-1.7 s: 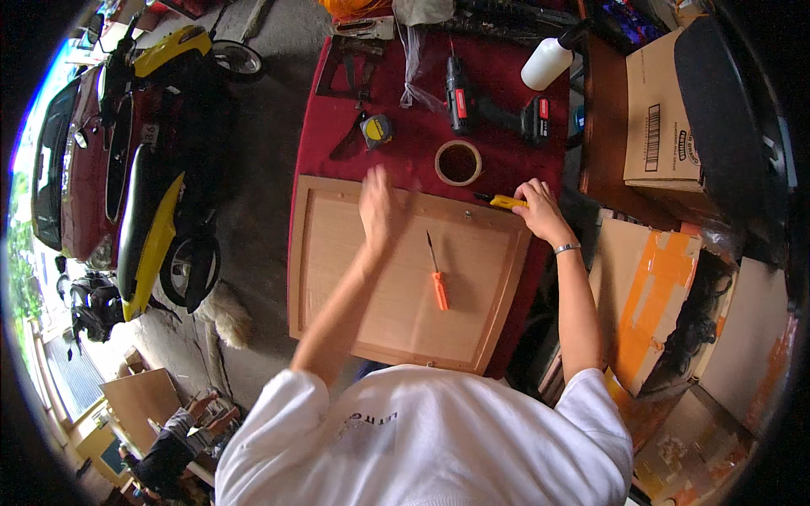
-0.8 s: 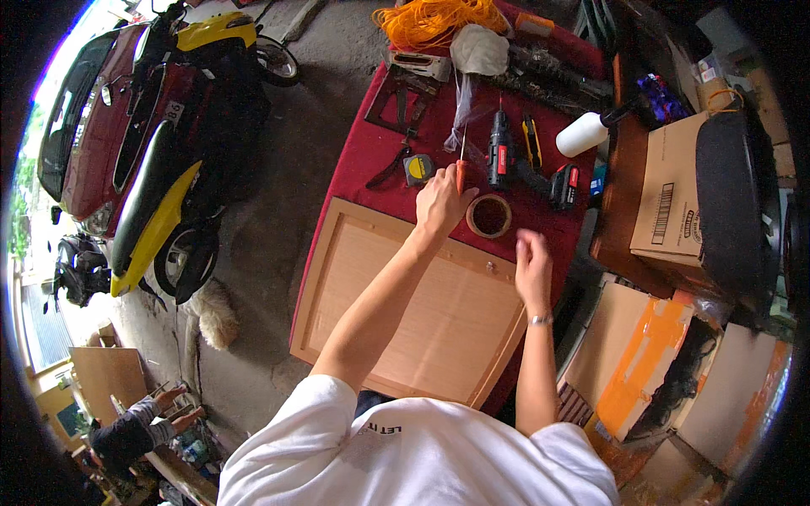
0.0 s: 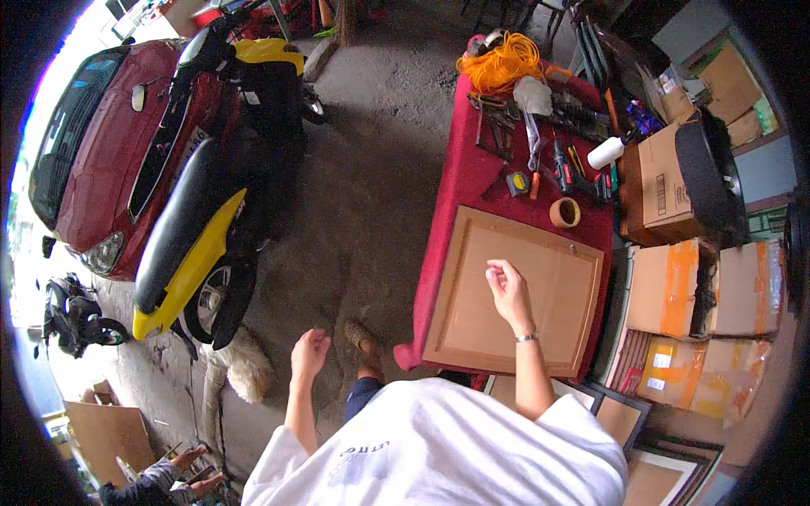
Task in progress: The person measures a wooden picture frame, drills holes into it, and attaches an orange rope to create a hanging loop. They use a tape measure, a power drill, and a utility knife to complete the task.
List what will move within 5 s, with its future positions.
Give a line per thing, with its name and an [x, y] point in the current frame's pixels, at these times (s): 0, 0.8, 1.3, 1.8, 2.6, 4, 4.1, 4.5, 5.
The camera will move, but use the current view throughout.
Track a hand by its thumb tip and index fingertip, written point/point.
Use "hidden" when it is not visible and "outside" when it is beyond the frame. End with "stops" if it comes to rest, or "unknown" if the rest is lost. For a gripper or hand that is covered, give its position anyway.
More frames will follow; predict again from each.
orange rope bundle: [502, 63] [502, 63] [507, 71] [515, 61] outside [314, 369] [351, 403] [470, 434] [504, 299]
left hand: [327, 338]/[321, 334] [281, 333]/[279, 334] [278, 298]/[279, 305] [291, 252]/[292, 258] [370, 1]/outside [306, 377]/[330, 361] [339, 412]/[364, 395] [441, 430]/[461, 413] [477, 336]/[499, 313]
right hand: [490, 270]/[492, 265] [487, 96]/[494, 105] [506, 60]/[507, 83] [511, 57]/[518, 66] outside [382, 342]/[379, 293] [419, 363]/[399, 330] [540, 383]/[524, 374] [579, 390]/[578, 393]

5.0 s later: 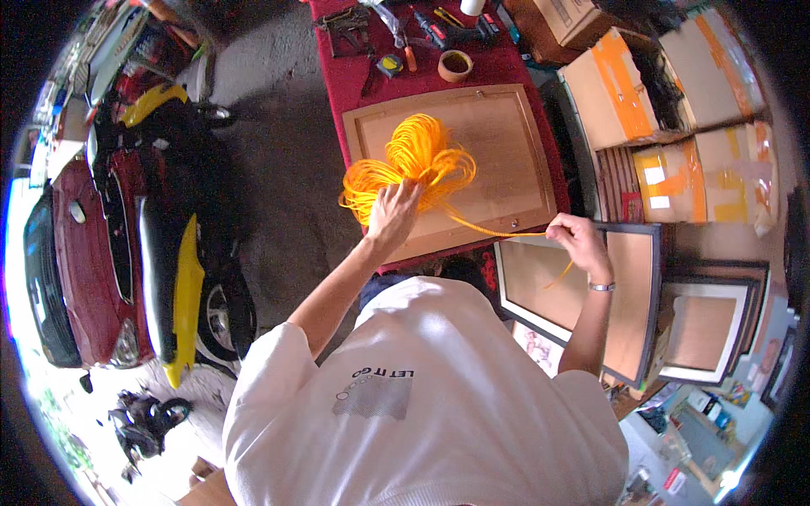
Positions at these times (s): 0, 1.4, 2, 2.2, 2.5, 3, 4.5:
orange rope bundle: [408, 167] [427, 189] [419, 195] [421, 194] [417, 194] [421, 198] [416, 176]
left hand: [414, 217]/[422, 185] [378, 204]/[375, 200] [367, 185]/[366, 182] [320, 219]/[321, 223] [328, 290]/[337, 288] [261, 438]/[280, 442] [451, 224]/[450, 185]
right hand: [546, 228]/[551, 232] [440, 219]/[446, 219] [435, 213]/[436, 205] [435, 226]/[439, 224] [367, 255]/[363, 273] [446, 255]/[444, 259] [550, 244]/[543, 243]

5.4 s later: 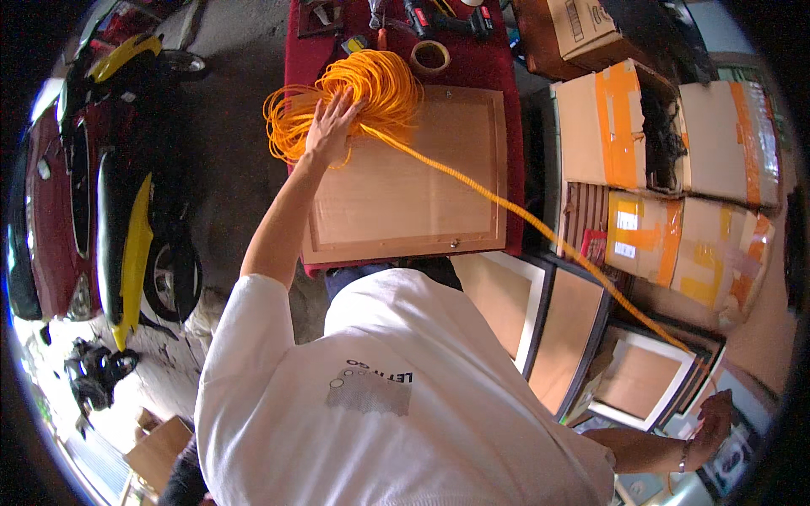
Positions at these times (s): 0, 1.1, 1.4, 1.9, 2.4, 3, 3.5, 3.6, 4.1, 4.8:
orange rope bundle: [347, 108] [347, 122] [351, 117] [367, 130] [393, 130] [395, 128] [524, 184] [522, 182] [524, 181] [523, 172]
left hand: [345, 136]/[364, 99] [437, 264]/[439, 267] [448, 265]/[448, 262] [459, 250]/[457, 240] [456, 248]/[449, 233] [452, 251]/[444, 240] [452, 247]/[444, 242] stops
right hand: [707, 407]/[705, 408] [484, 225]/[474, 197] [464, 258]/[458, 252] [477, 221]/[475, 219] [472, 222]/[468, 223] [459, 236]/[454, 236] [446, 237]/[445, 236] [446, 236]/[445, 234] [461, 238]/[457, 235] [454, 234]/[455, 233]

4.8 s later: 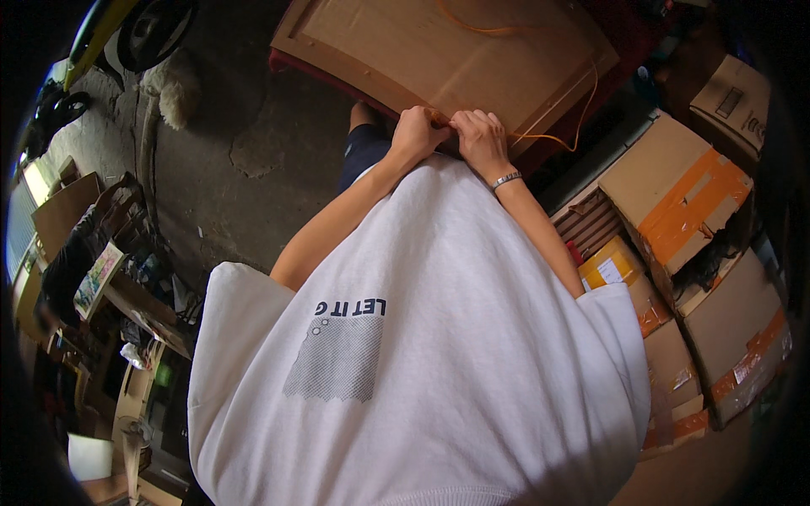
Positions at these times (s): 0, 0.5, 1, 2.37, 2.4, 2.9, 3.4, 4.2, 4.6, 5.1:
orange rope bundle: [576, 133] [491, 78] outside outside outside outside outside stops
left hand: [446, 130]/[444, 123] [448, 131]/[446, 125] [451, 123]/[452, 121] [460, 136]/[456, 127] [461, 135]/[456, 127] [450, 134]/[446, 128] [453, 118]/[454, 117] [459, 127]/[454, 124] [459, 120]/[454, 119] [462, 121]/[455, 120]
right hand: [454, 124]/[457, 124] [457, 131]/[460, 129] [462, 132]/[460, 130] [463, 124]/[463, 124] [462, 124]/[463, 123] [468, 115]/[470, 112] [459, 141]/[459, 140] [471, 123]/[473, 123] [464, 114]/[466, 115] [466, 118]/[470, 118]

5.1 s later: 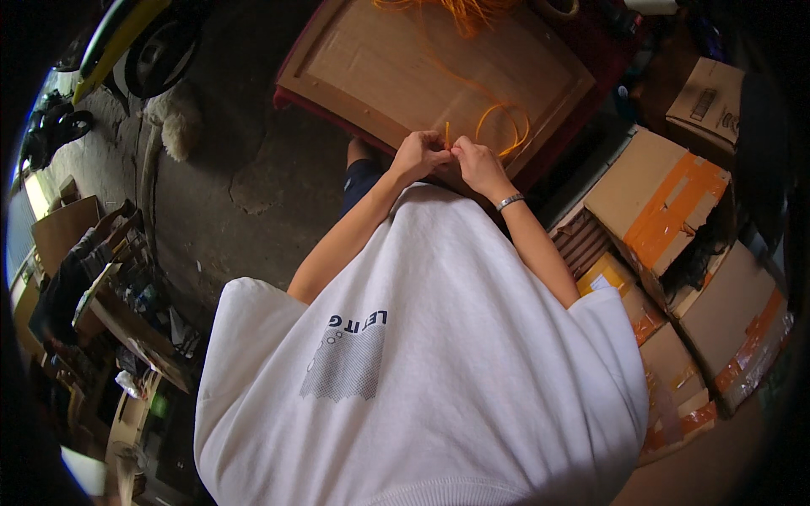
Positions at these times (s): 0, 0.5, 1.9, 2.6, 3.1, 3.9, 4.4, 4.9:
orange rope bundle: [456, 13] [456, 15] [446, 12] [444, 10] [444, 8] [441, 2] outside outside
left hand: [452, 154]/[447, 154] [445, 151]/[444, 154] [460, 148]/[457, 154] [459, 147]/[456, 149] [460, 143]/[453, 142] [449, 143]/[445, 150] [466, 155]/[460, 158] [399, 114]/[393, 110]
right hand: [456, 151]/[460, 151] [457, 150]/[458, 150] [474, 150]/[472, 147] [466, 143]/[469, 144] [464, 140]/[464, 139] [462, 139]/[463, 139] [474, 137]/[486, 141] [573, 84]/[569, 86]

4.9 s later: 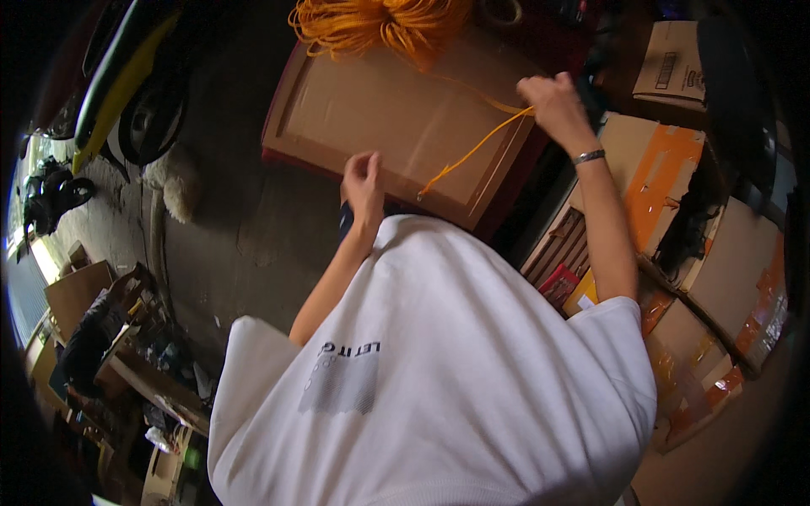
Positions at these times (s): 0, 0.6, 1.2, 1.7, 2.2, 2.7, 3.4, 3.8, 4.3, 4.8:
orange rope bundle: [382, 23] [378, 20] outside outside outside [381, 8] [403, 4] [398, 4] [382, 0] [377, 5]
yellow and black utility knife: hidden outside outside outside [489, 83] [547, 86] stops
wooden picture frame: [402, 124] [391, 120] [411, 107] stops
left hand: [378, 156]/[371, 153] [361, 181]/[341, 187] [518, 60]/[528, 82] [446, 100]/[440, 56] [550, 46]/[544, 41] [500, 54]/[498, 50] [507, 145]/[530, 137] [486, 126]/[498, 117] [486, 45]/[484, 46] [491, 45]/[496, 41]
right hand: [531, 92]/[528, 94] [528, 72]/[528, 74] [576, 10]/outside outside [454, 113]/[472, 103] [492, 146]/[500, 141] [485, 119]/[488, 118] [497, 125]/[501, 127] [500, 133]/[503, 138] [489, 138]/[495, 143]

